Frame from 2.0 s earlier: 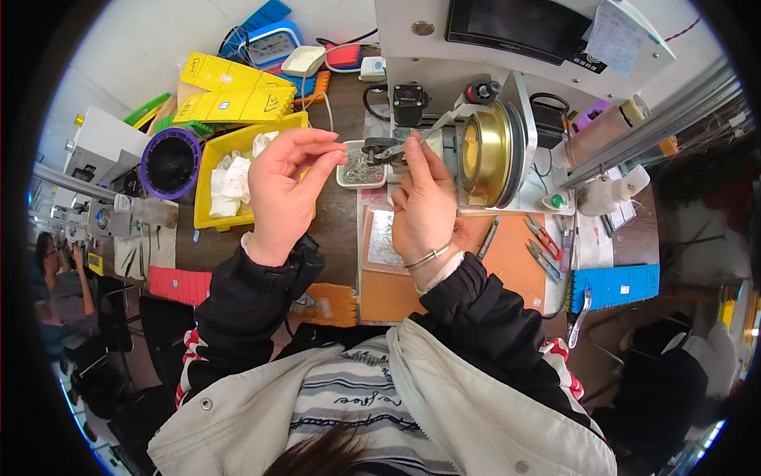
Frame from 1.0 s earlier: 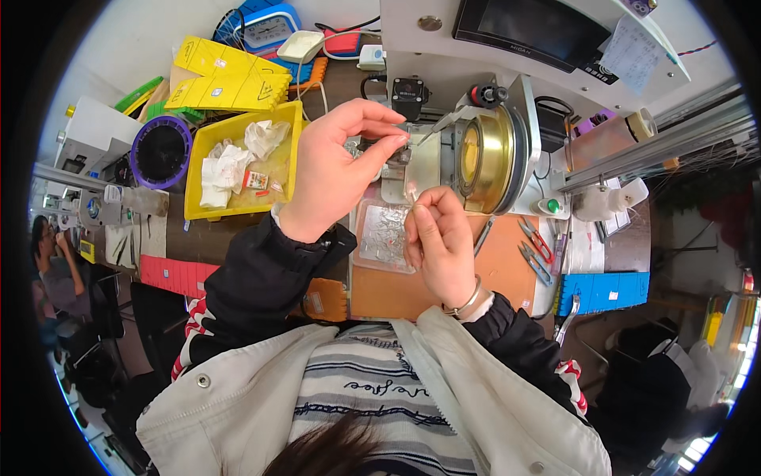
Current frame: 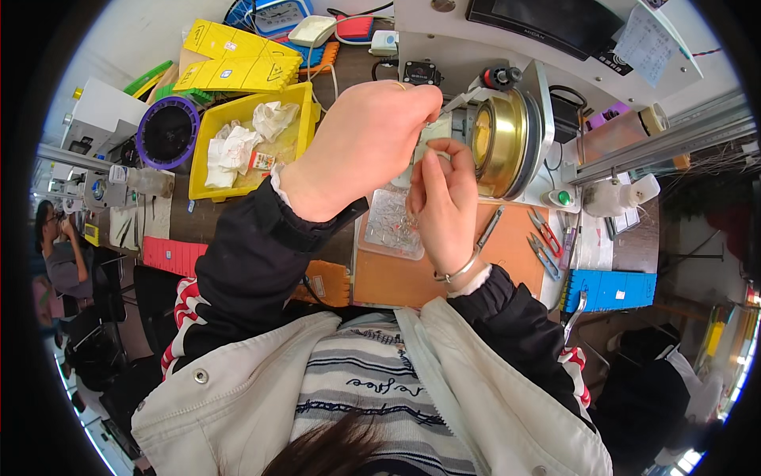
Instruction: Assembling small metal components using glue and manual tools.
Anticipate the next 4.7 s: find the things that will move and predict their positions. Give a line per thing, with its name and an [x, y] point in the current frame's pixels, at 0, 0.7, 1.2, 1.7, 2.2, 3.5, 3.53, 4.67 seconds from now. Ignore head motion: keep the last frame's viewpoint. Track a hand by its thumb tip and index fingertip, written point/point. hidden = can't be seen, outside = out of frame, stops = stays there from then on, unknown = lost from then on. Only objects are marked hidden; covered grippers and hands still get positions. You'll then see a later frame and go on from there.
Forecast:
left hand: [421, 120]/[424, 114] [424, 120]/[428, 113] [394, 170]/[362, 113] [401, 192]/[381, 130] [390, 185]/[393, 146] [363, 126]/[363, 126] [361, 126]/[361, 126] [364, 135]/[362, 130]
right hand: [424, 153]/[421, 153] [431, 126]/[430, 129] [434, 124]/[438, 129] [441, 130]/[443, 133] [436, 172]/[421, 161] [417, 174]/[424, 153] [416, 174]/[421, 154] [422, 170]/[421, 164]

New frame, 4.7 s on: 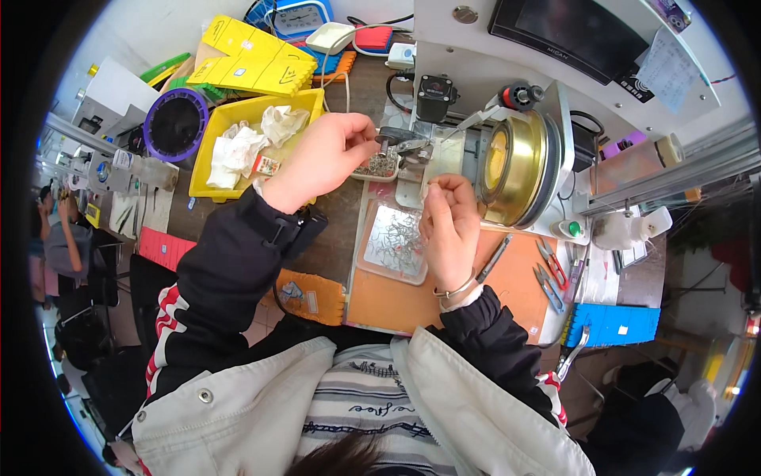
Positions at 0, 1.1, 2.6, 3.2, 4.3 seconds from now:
left hand: [373, 148]/[372, 142] [410, 149]/[419, 141] [428, 119]/[446, 104] [420, 234]/[443, 229] [386, 173]/[406, 155]
right hand: [431, 190]/[430, 183] [430, 193]/[427, 189] [450, 146]/[443, 150] [458, 174]/[438, 171] [434, 185]/[428, 188]

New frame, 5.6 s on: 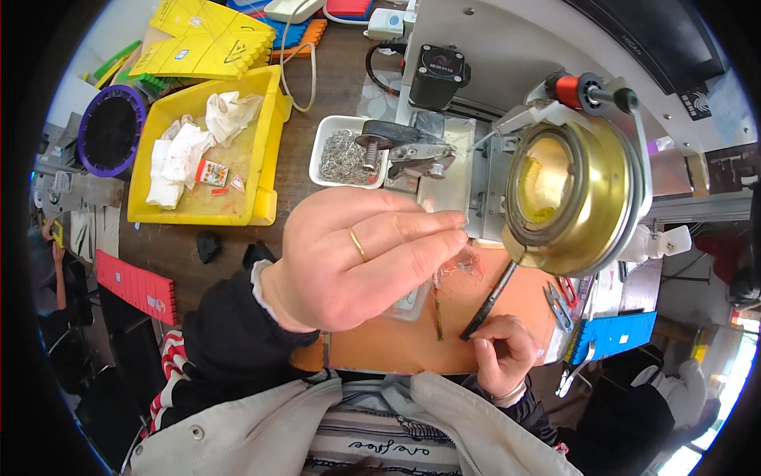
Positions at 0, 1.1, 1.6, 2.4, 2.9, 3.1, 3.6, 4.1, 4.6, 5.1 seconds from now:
thin glue brush: [436, 283] [436, 283] [459, 292] [505, 284] [493, 267] [474, 271] [419, 293] stops
left hand: [419, 251]/[446, 235] [425, 222]/[429, 222] [420, 225]/[425, 227] [425, 227]/[426, 232] [424, 225]/[421, 230] [429, 225]/[422, 232] [423, 215]/[420, 219] [423, 222]/[423, 225] [420, 229]/[421, 233] [419, 231]/[423, 233]
right hand: [471, 336]/[478, 335] [471, 324]/[466, 303] [461, 313]/[450, 298] [519, 318]/[513, 305] [519, 304]/[513, 291] [495, 307]/[489, 280] [493, 311]/[527, 277] [493, 314]/[512, 287] [489, 325]/[498, 303] [487, 327]/[491, 312]

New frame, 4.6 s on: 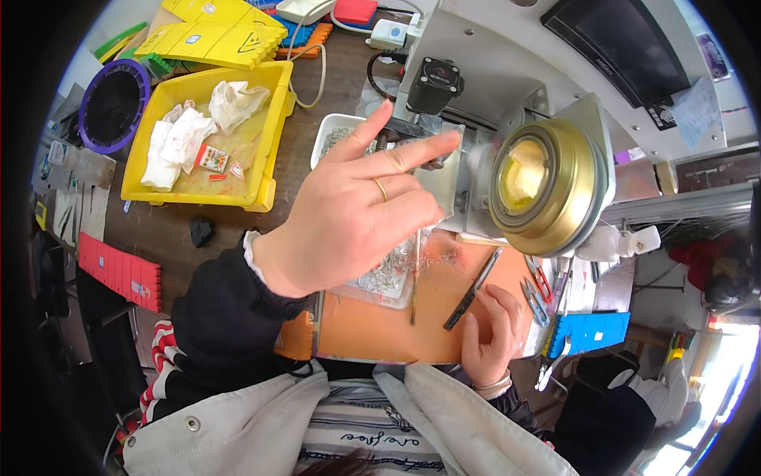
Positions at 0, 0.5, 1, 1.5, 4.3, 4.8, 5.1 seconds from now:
left hand: [420, 214]/[423, 216] [419, 216]/[424, 217] [416, 226]/[422, 226] [412, 224]/[427, 222] [432, 195]/[433, 197] stops
right hand: [473, 317]/[482, 295] [471, 319]/[475, 303] [470, 319]/[472, 306] [470, 320]/[471, 308] unknown

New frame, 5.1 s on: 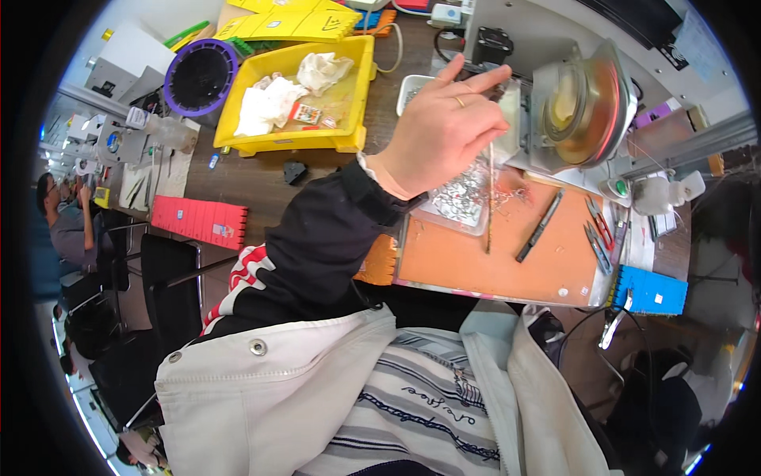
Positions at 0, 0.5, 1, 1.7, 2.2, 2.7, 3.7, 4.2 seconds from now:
blue thread snips: [597, 249] [597, 249] [598, 247] [609, 259] [535, 184] [527, 145] [525, 137] [525, 137]
left hand: [497, 130]/[497, 129] [487, 130]/[493, 131] [486, 125]/[491, 129] [487, 140]/[498, 138] [494, 147]/[499, 136] [503, 152]/[513, 139] stops

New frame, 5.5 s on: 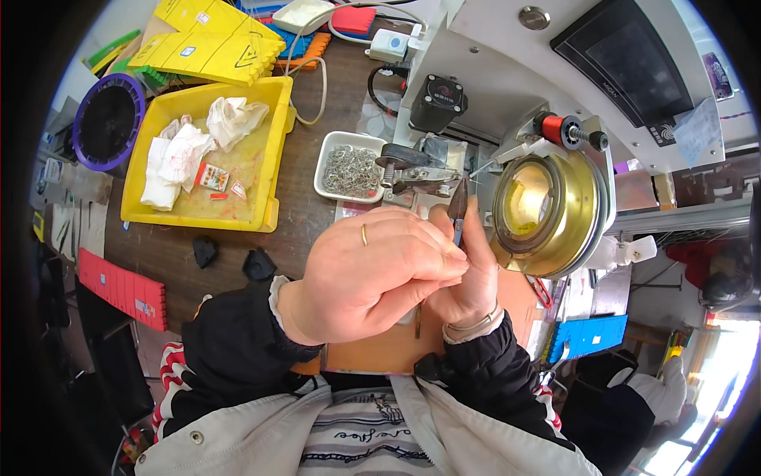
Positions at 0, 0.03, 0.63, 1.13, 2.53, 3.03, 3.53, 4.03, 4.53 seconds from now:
blue thread snips: [458, 217] [458, 219] [468, 261] [533, 323] [523, 316] stops
left hand: [447, 277]/[449, 270] [446, 277]/[448, 270] [441, 304]/[468, 306] [419, 266]/[432, 270] [170, 139]/[185, 126] [186, 171]/[187, 133] [269, 205]/[286, 167] [481, 145]/[494, 144] [444, 140]/[459, 121]
right hand: [469, 200]/[437, 232] [469, 201]/[437, 233] [482, 233]/[439, 256] [527, 316]/[538, 294] [517, 315]/[529, 301] [519, 318]/[531, 306] [508, 318]/[520, 303] [507, 322]/[520, 308] [531, 307]/[531, 300]

